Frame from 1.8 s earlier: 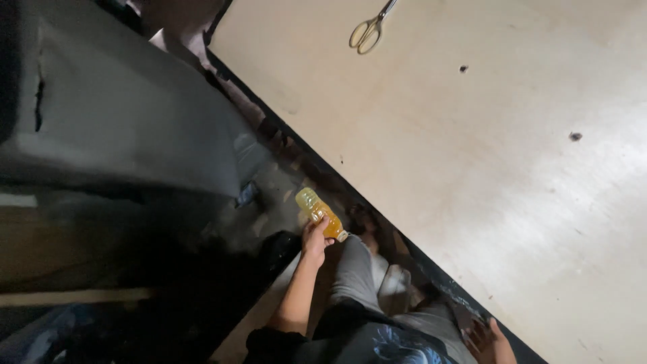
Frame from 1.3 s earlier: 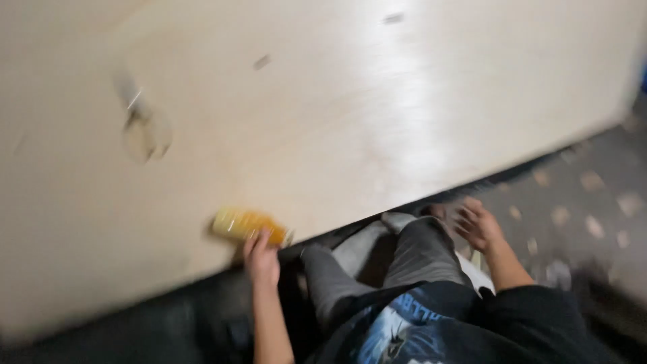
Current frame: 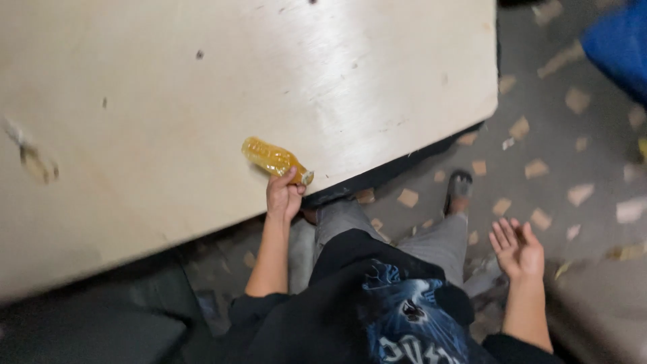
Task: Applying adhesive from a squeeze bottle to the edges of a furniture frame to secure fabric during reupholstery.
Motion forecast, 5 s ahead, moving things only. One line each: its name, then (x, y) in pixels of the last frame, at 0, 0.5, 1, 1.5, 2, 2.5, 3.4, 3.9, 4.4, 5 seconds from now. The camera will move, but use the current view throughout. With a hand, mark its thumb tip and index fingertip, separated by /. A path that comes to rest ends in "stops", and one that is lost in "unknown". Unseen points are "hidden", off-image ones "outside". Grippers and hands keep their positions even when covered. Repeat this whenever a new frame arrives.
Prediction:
plastic squeeze bottle of yellow adhesive: (276, 161) (308, 244) (331, 192) (345, 181) (373, 174) (390, 174) (400, 172) (392, 174) (407, 168) (433, 166)
left hand: (297, 163)/(289, 159) (325, 226)/(314, 226) (344, 181)/(337, 184) (349, 185)/(345, 182) (369, 175)/(365, 175) (384, 173)/(380, 175) (398, 169)/(393, 172) (396, 169)/(394, 172) (412, 162)/(409, 166) (436, 154)/(429, 153)
right hand: (522, 218)/(508, 216) (449, 174)/(437, 178) (361, 173)/(341, 176) (369, 160)/(346, 165) (394, 148)/(372, 169) (405, 148)/(381, 171) (402, 146)/(394, 162) (423, 139)/(407, 159) (434, 136)/(413, 158) (450, 131)/(431, 147)

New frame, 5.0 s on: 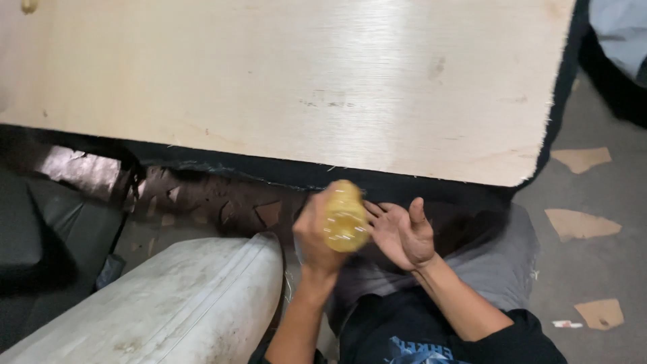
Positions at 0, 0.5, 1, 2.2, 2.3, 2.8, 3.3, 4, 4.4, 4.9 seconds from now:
plastic squeeze bottle of yellow adhesive: (344, 217) (375, 237) (330, 223) (423, 240) (401, 230) (465, 253) (434, 230) (436, 230) (461, 234) (499, 237)
left hand: (363, 204)/(343, 187) (381, 210)/(363, 194) (397, 207)/(381, 198) (439, 221)/(422, 205) (432, 219)/(411, 202) (470, 226)/(456, 210) (462, 222)/(445, 198) (466, 222)/(451, 201) (490, 224)/(477, 198) (517, 231)/(510, 203)
right hand: (422, 198)/(375, 204) (448, 203)/(404, 206) (470, 203)/(418, 203) (472, 204)/(453, 203) (474, 205)/(467, 210) (466, 210)/(456, 217) (504, 206)/(489, 215) (504, 200)/(495, 220) (504, 205)/(498, 215) (502, 206)/(485, 218)

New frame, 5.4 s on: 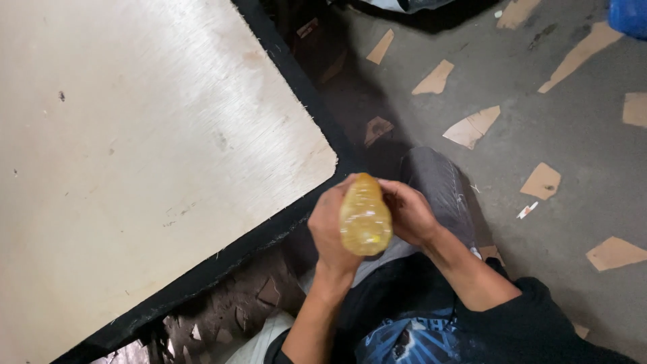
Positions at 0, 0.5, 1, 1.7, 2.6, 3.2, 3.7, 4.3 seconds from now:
plastic squeeze bottle of yellow adhesive: (365, 215) (370, 207) (327, 194) (348, 216) (365, 210) (328, 183) (338, 180) (324, 173)
left hand: (374, 195)/(352, 184) (384, 193)/(363, 178) (358, 187)/(345, 180) (367, 199)/(349, 186) (376, 196)/(357, 181) (337, 175)/(320, 158) (336, 179)/(331, 159) (320, 177)/(314, 156)
right hand: (384, 179)/(378, 192) (390, 171)/(374, 189) (386, 173)/(358, 168) (390, 175)/(369, 173) (392, 176)/(387, 179) (381, 171)/(377, 173) stops

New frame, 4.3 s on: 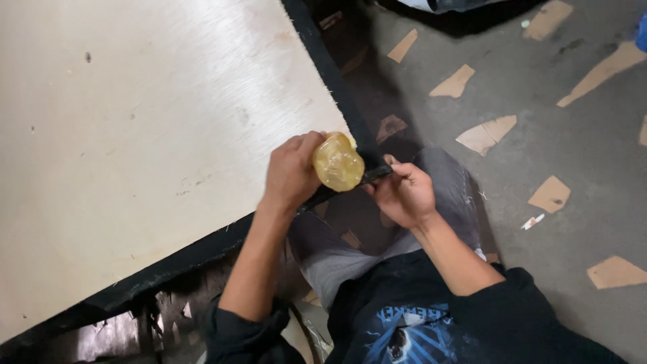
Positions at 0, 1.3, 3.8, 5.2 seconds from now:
plastic squeeze bottle of yellow adhesive: (338, 162) (280, 216) (111, 299) (83, 319)
left hand: (333, 166)/(330, 144) (251, 223)/(258, 230) (99, 298)/(104, 294) (73, 313)/(85, 306)
right hand: (393, 164)/(386, 166) (393, 149)/(360, 142) (243, 285)/(255, 243) (87, 273)/(81, 237)

